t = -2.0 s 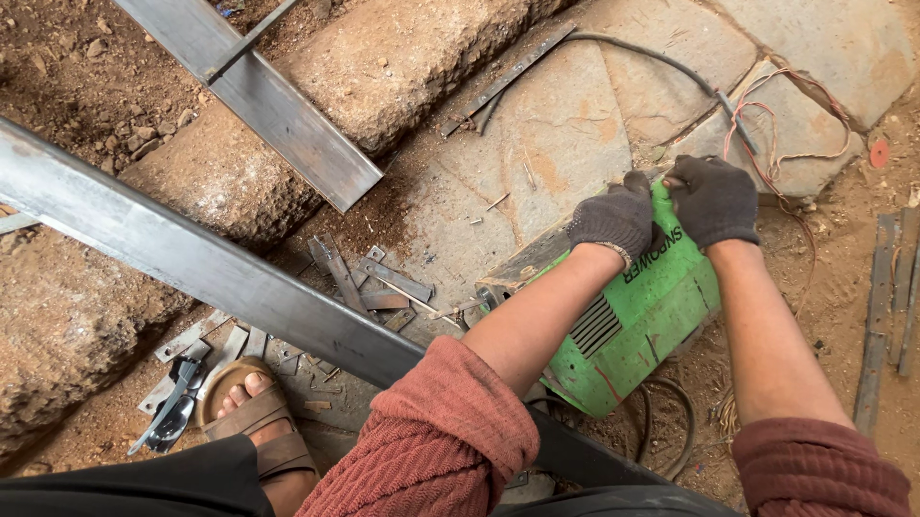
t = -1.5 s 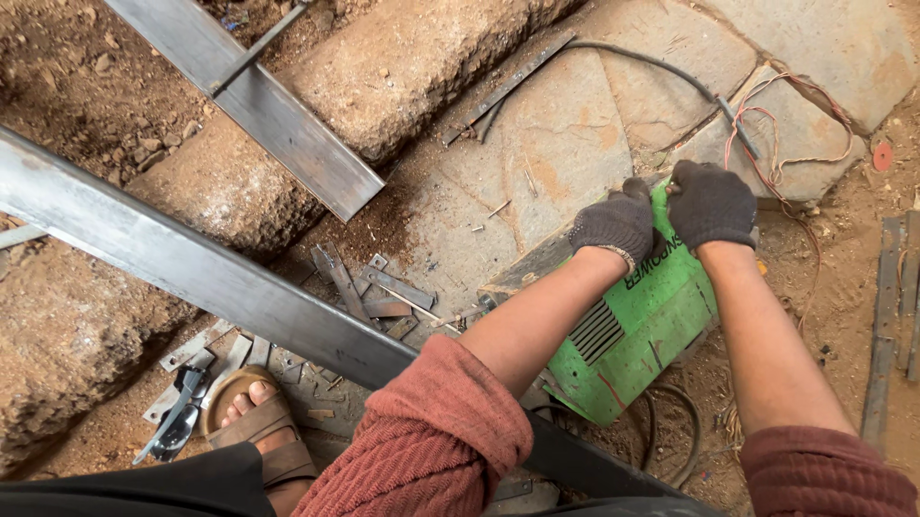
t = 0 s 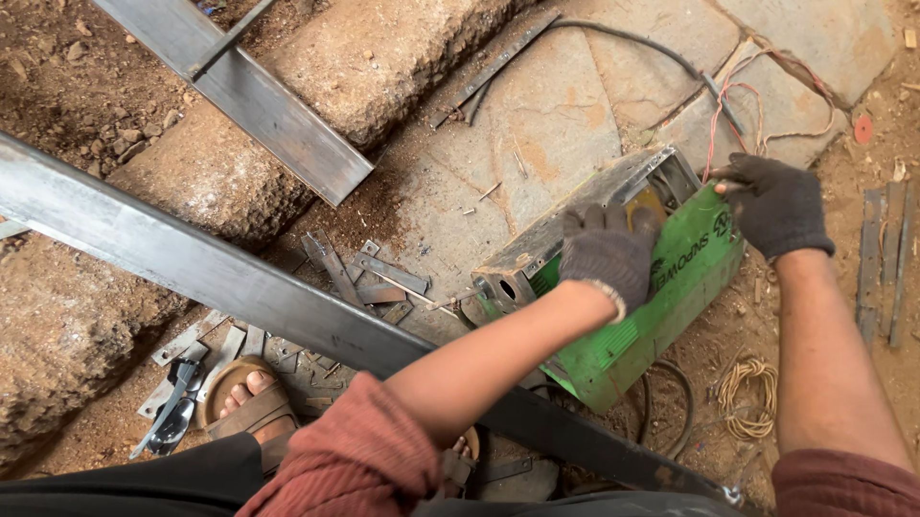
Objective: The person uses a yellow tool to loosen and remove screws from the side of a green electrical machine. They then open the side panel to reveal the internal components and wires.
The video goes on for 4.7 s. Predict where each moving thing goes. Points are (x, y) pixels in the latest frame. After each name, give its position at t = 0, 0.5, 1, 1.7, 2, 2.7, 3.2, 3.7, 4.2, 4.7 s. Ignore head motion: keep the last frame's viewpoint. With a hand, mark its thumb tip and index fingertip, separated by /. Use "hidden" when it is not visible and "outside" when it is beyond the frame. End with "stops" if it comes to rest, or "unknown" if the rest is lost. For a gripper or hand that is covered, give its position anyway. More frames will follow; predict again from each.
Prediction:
green metal machine cover: (654, 294) (669, 287) (644, 309) (700, 314) stops
welding machine chassis with circuit boards: (575, 230) (575, 230) (563, 261) (568, 315) stops
T-shaped metal rod tool: (233, 37) (233, 37) (233, 37) (233, 37) (265, 45) (338, 106) (320, 300) outside outside outside
left hand: (640, 260)/(642, 199) (604, 312)/(594, 255) (543, 304)/(535, 283) (439, 155)/(412, 106) (282, 48)/(260, 17) (295, 179)/(288, 164) (346, 306)/(347, 312) (499, 328)/(525, 186) (519, 364)/(527, 313) (522, 331)/(509, 317)
right hand: (723, 184)/(724, 167) (764, 192)/(765, 187) (576, 187)/(565, 173) (528, 192)/(517, 156) (597, 221)/(599, 197) (504, 154)/(486, 122) (512, 290)/(474, 243) (584, 354)/(563, 305) (564, 356)/(561, 321) (549, 378)/(571, 352)

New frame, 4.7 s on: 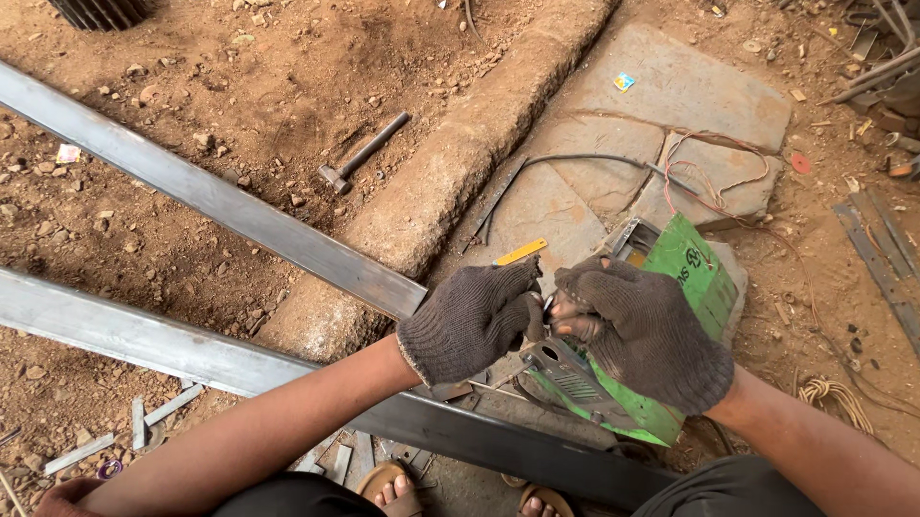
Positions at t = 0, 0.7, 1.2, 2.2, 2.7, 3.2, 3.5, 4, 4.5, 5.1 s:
T-shaped metal rod tool: (535, 304) (526, 288) (517, 284) (496, 327) (516, 367) (460, 346) (480, 336) (470, 290) (460, 311) (473, 357)
left hand: (535, 304)/(528, 304) (519, 275)/(516, 312) (517, 294)/(529, 318) (513, 333)/(513, 307) (487, 383)/(489, 392) (520, 375)/(513, 374) (527, 356)/(523, 353) (520, 343)/(515, 345) (515, 343)/(510, 341) (525, 353)/(516, 333)
right hand: (559, 324)/(565, 301) (563, 319)/(552, 294) (561, 318)/(558, 292) (544, 339)/(540, 308) (546, 312)/(537, 271) (522, 312)/(516, 255) (519, 319)/(512, 261) (510, 337)/(496, 291) (518, 354)/(495, 297) (550, 320)/(567, 306)

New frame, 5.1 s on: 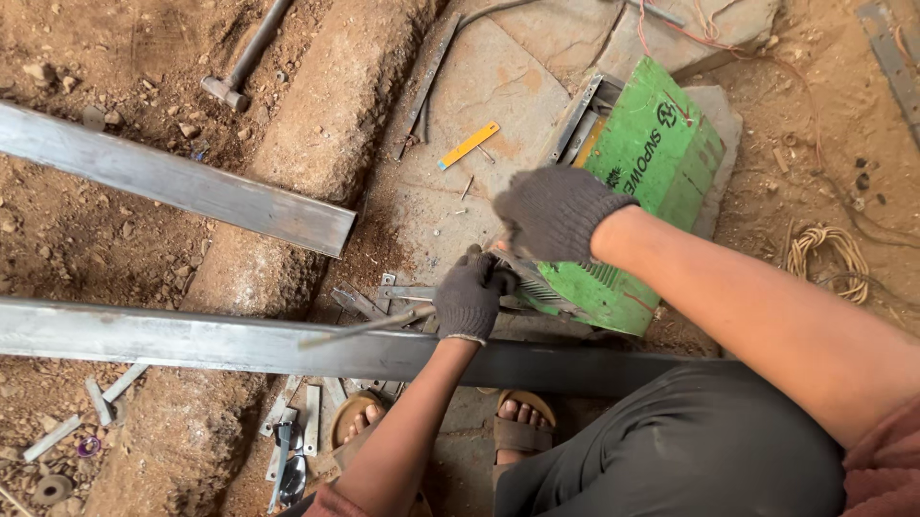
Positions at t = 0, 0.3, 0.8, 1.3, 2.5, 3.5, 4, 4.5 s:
green metal machine cover: (650, 180) (643, 178) (687, 170) (695, 162) (662, 183) (651, 186) (657, 182) (664, 210)
welding machine chassis with circuit boards: (578, 155) (578, 155) (578, 155) (578, 155) (578, 155) (578, 155) (578, 155) (569, 188)
T-shaped metal rod tool: (417, 316) (427, 298) (419, 313) (404, 283) (473, 329) (493, 302) stops
left hand: (496, 277)/(485, 257) (497, 281)/(481, 252) (498, 289)/(479, 266) (498, 307)/(478, 244) (496, 274)/(500, 299) (509, 298)/(502, 303) (506, 296)/(502, 299) (502, 293)/(504, 298)
right hand: (507, 249)/(527, 227) (536, 260)/(567, 249) (597, 289)/(602, 252) (585, 269)/(599, 248) (583, 262)/(552, 239) (564, 253)/(563, 246) (594, 261)/(573, 234) (657, 279)/(647, 256)

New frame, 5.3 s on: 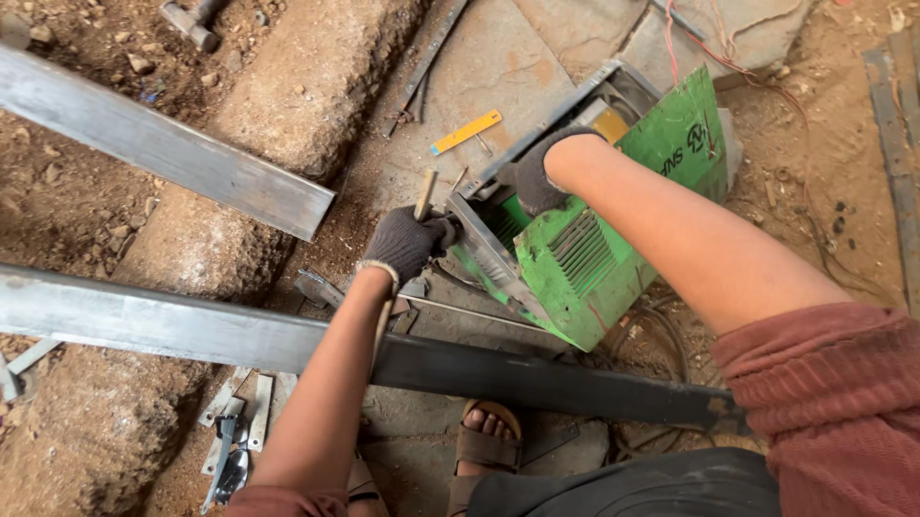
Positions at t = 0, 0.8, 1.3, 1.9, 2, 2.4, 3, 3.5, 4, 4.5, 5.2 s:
T-shaped metal rod tool: (414, 230) (434, 246) (432, 263) (447, 255) (451, 250) (455, 243) (455, 243) (440, 249) (441, 258) (439, 249) (446, 251)
left hand: (447, 226)/(446, 241) (459, 242)/(452, 258) (463, 243)/(462, 259) (469, 256)/(462, 253) (468, 257)/(460, 252) (468, 254)/(457, 232) (470, 254)/(464, 243) (463, 260)/(460, 260) (470, 258)/(463, 262) stops
right hand: (540, 205)/(518, 191) (504, 218)/(529, 205) (515, 213)/(530, 205) (536, 225)/(519, 212) (546, 231)/(514, 216) (545, 241)/(521, 230) (540, 245)/(526, 234) (539, 247)/(532, 237) (536, 248)/(536, 237) (535, 246)/(536, 242) (511, 231)/(527, 226)

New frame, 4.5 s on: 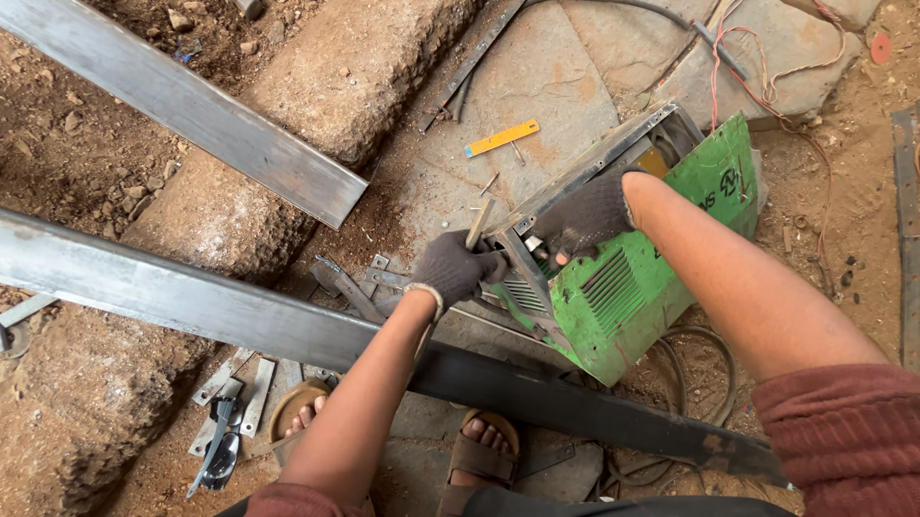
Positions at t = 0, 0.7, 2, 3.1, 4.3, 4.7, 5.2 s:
green metal machine cover: (647, 266) (647, 266) (630, 280) (677, 229) (689, 303) (717, 339) (728, 351)
welding machine chassis with circuit boards: (579, 215) (581, 212) (564, 216) (586, 204) (596, 222) (596, 221) (607, 223)
T-shaped metal rod tool: (466, 251) (472, 254) (472, 269) (445, 282) (442, 294) (443, 292) (448, 289)
left hand: (498, 264)/(487, 268) (497, 263)/(485, 261) (482, 279)/(476, 266) (473, 266)/(473, 273) stops
right hand: (562, 263)/(561, 258) (539, 243)/(552, 240) (525, 261)/(543, 255) (572, 294)/(587, 285) (654, 381)/(740, 329) (706, 439)/(757, 375) (707, 434)/(744, 371)

